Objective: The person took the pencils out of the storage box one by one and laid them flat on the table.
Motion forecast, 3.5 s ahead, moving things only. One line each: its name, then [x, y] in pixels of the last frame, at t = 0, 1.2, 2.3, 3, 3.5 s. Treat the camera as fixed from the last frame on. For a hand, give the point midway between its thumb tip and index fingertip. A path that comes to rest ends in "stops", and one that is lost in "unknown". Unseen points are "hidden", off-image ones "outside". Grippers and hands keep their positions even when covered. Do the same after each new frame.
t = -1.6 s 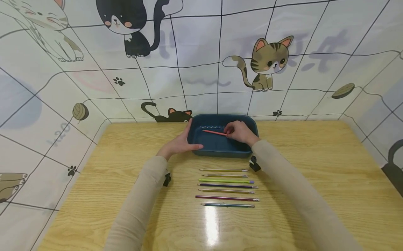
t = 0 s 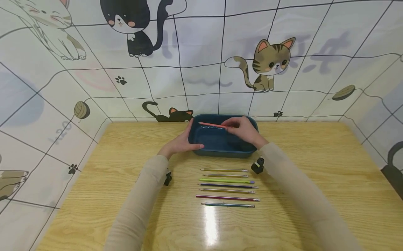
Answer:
salmon-orange pencil: [219, 126] [234, 163] [232, 209] [230, 212] [229, 213]
right hand: [227, 127] [242, 164] [241, 210] [241, 214] [241, 215]

